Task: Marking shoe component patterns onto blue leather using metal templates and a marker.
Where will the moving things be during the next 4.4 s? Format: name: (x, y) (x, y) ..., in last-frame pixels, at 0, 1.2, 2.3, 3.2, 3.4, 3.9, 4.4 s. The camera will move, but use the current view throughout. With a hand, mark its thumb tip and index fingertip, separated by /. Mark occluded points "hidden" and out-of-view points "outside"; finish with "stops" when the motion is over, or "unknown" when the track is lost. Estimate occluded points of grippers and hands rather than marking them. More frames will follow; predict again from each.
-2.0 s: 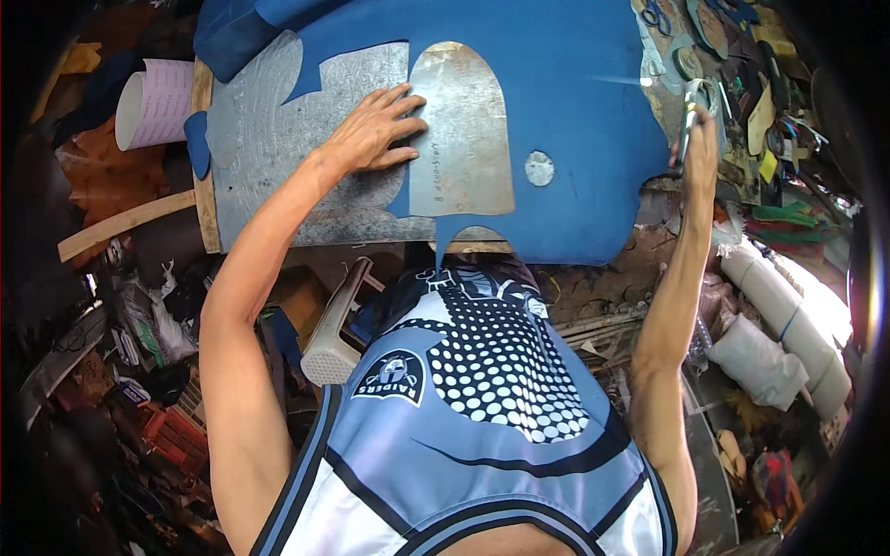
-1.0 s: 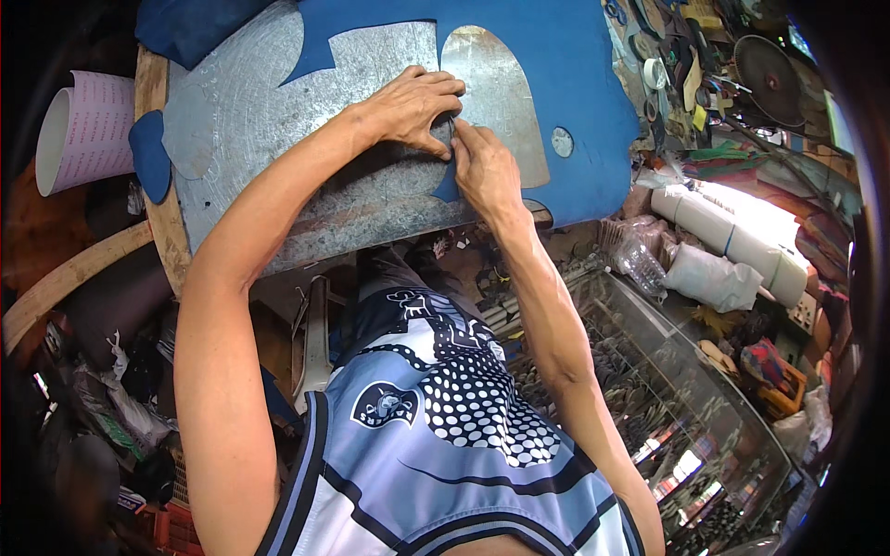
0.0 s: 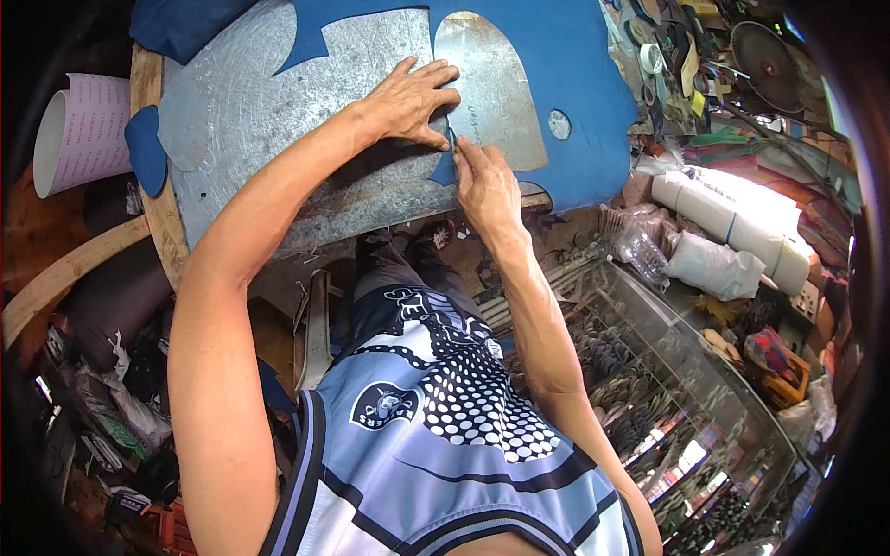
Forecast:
small cutting knife with yellow-banded handle: (453, 143) (523, 271) (431, 49) (425, 39) (427, 36) (438, 21) (452, 16)
left hand: (441, 148)/(450, 100) (474, 127)/(458, 97) (495, 112)/(460, 77) stops
right hand: (460, 158)/(462, 141) (527, 301)/(529, 278) (442, 47)/(427, 47) (438, 37)/(425, 38) (441, 31)/(427, 32) (450, 19)/(434, 18) (464, 16)/(448, 14)

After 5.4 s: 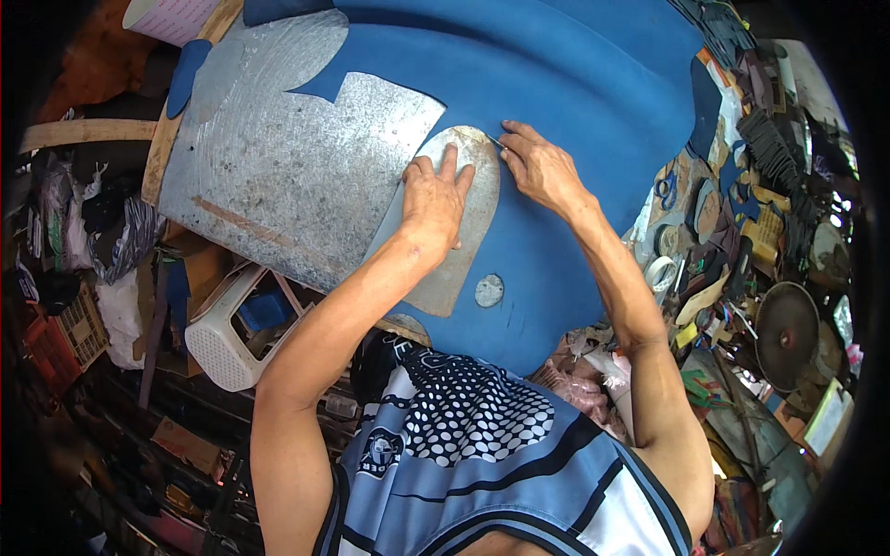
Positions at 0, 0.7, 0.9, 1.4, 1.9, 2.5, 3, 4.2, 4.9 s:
arch-shaped metal template: (445, 222) (445, 222) (445, 222) (445, 222) (445, 222) (445, 222) (445, 222) (444, 223) (505, 289)
small cutting knife with yellow-banded handle: (499, 145) (487, 262) (468, 297) (443, 338) (378, 276) (435, 298) (450, 308) (474, 296) (502, 375)
left hand: (448, 245)/(465, 167) (448, 241)/(466, 161) (454, 234)/(468, 156) (440, 226)/(445, 167) (386, 255)/(421, 204) (377, 255)/(422, 195) (444, 286)/(452, 198) (387, 214)/(392, 200) (402, 163)/(417, 169)
right hand: (508, 153)/(503, 140) (491, 235)/(496, 229) (468, 285)/(475, 280) (440, 345)/(447, 333) (393, 298)/(385, 280) (445, 311)/(437, 297) (458, 320)/(451, 305) (456, 299)/(465, 285) (517, 350)/(519, 345)

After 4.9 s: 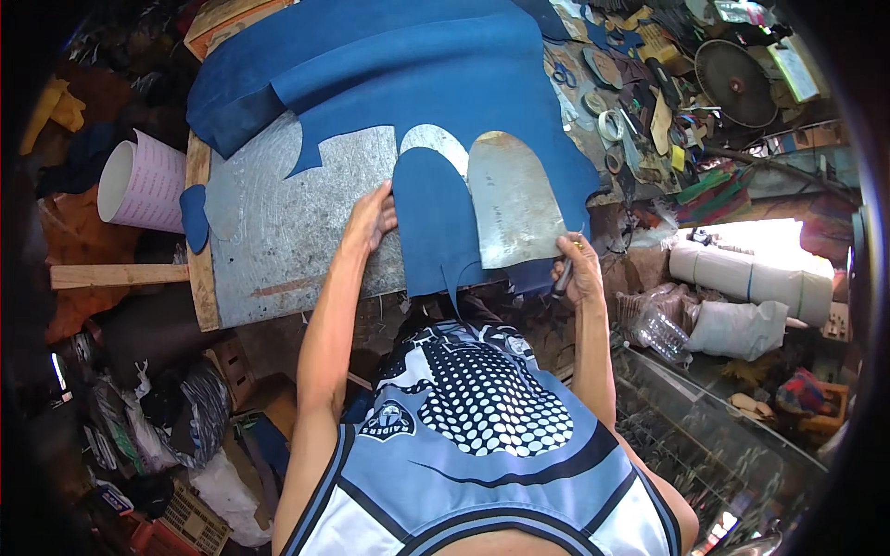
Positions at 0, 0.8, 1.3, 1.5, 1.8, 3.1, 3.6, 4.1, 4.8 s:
arch-shaped metal template: (513, 202) (511, 189) (505, 195) (504, 201) (513, 198) (642, 267) (481, 141) (381, 197) (357, 204)
small cutting knife with yellow-banded handle: (567, 267) (551, 243) (544, 250) (554, 255) (579, 255) (706, 309) (604, 269) (461, 226) (439, 228)
large blue leather hide: (403, 83) (403, 83) (403, 83) (403, 83) (403, 83) (335, 135) (284, 136) stops
arch-shaped blue leather piece: (437, 222) (531, 12) (589, 65) stops
left hand: (388, 180)/(401, 184) outside (579, 73)/(579, 79) (519, 109)/(518, 117) (273, 135)/(277, 141) (296, 221)/(295, 234) (365, 284)/(357, 259) (338, 306)/(335, 294) (355, 284)/(344, 263)
right hand: (559, 237)/(560, 237) (540, 235)/(542, 233) (532, 242)/(534, 241) (539, 243)/(539, 242) (566, 246)/(570, 246) (697, 306)/(701, 305) (573, 232)/(570, 214) (446, 226)/(457, 196) (424, 232)/(428, 217)

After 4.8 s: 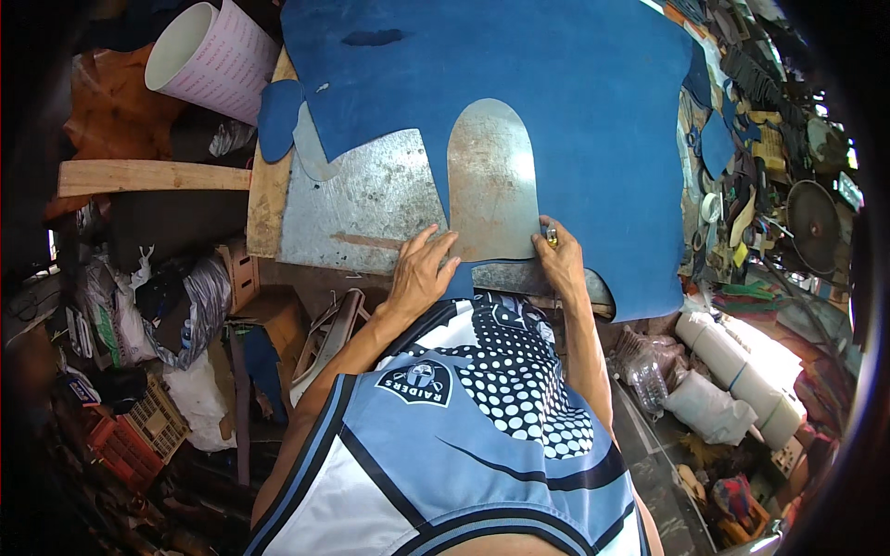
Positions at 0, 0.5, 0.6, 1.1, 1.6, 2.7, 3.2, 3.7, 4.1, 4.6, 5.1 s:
arch-shaped metal template: (492, 182) (481, 181) (479, 179) (477, 183) (479, 188) (487, 179) (485, 175) (482, 171) (490, 174) (485, 172) (478, 169)
left hand: (454, 260)/(448, 232) (450, 212)/(432, 154) (448, 211)/(430, 154) (447, 217)/(430, 159) (445, 219)/(429, 161) (391, 163)/(365, 129) (346, 147)/(319, 122) (445, 162)/(430, 113) (446, 165)/(434, 114) (441, 164)/(425, 110) unknown
right hand: (537, 234)/(542, 219) (535, 223)/(540, 201) (529, 226)/(537, 195) (526, 231)/(533, 200) (529, 233)/(531, 208) (524, 231)/(538, 207) (523, 230)/(540, 203) (514, 240)/(542, 215) (501, 264)/(540, 235) (497, 262)/(534, 231) (497, 261)/(535, 227)

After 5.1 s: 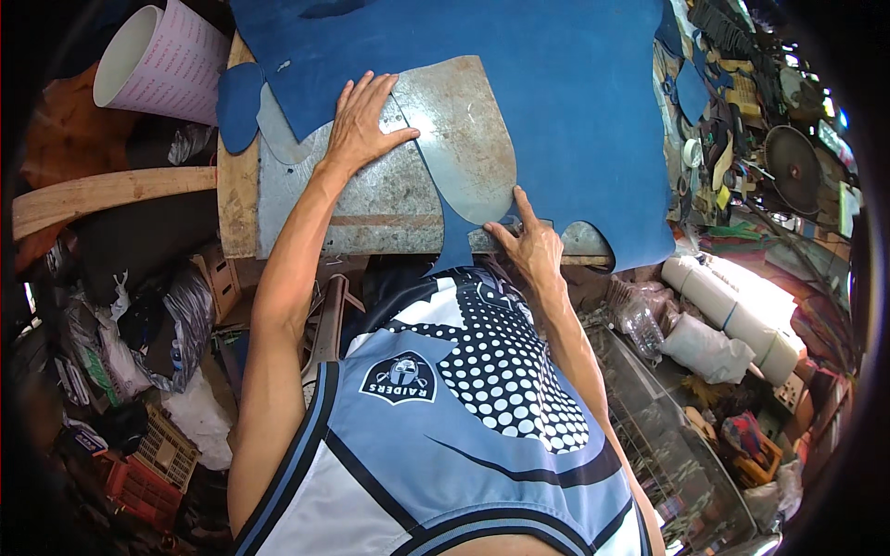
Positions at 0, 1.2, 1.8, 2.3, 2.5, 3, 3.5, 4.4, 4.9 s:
small cutting knife with yellow-banded handle: hidden hidden (536, 278) (452, 169) (413, 99) (405, 97) (411, 110) (423, 133) (434, 160)
right hand: (488, 228)/(522, 188) (487, 230)/(517, 190) (526, 256)/(511, 249) (463, 189)/(455, 164) (421, 115)/(418, 101) (409, 108)/(408, 87) (408, 107)/(404, 90) (426, 140)/(424, 122) (443, 179)/(440, 157)

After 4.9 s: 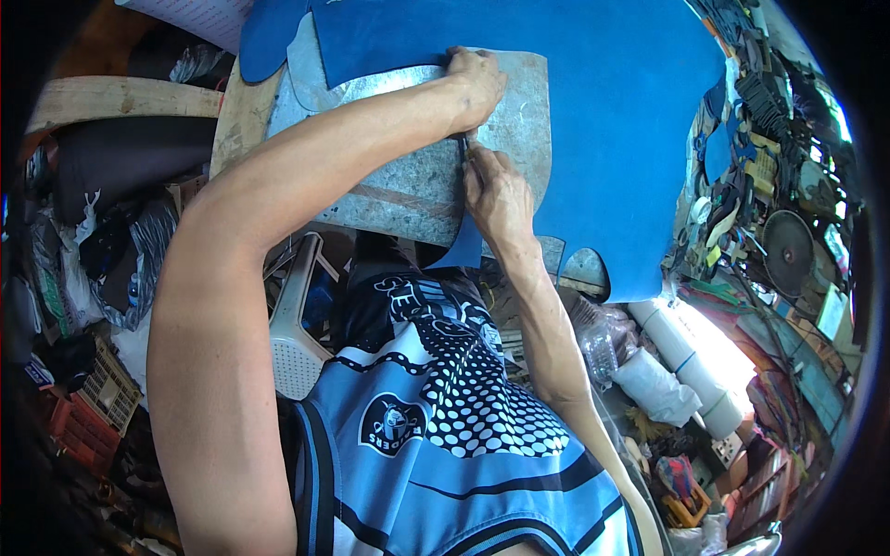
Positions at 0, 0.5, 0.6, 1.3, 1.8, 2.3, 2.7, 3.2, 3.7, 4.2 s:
small cutting knife with yellow-banded handle: (466, 146) (469, 185) (466, 188) (486, 229) (492, 231) (506, 232) (515, 227) (530, 247) (481, 265) (490, 290)
left hand: (462, 130)/(486, 76) (468, 161)/(488, 93) (468, 169)/(493, 98) (468, 175)/(495, 108) (476, 210)/(503, 130) (475, 213)/(501, 131) unknown
right hand: (470, 169)/(472, 144) (472, 201)/(473, 177) (471, 203)/(472, 180) (496, 247)/(492, 224) (508, 252)/(500, 228) (525, 248)/(510, 229) (541, 245)/(520, 227) (530, 257)/(525, 234) (461, 269)/(464, 273) (472, 291)/(472, 279)

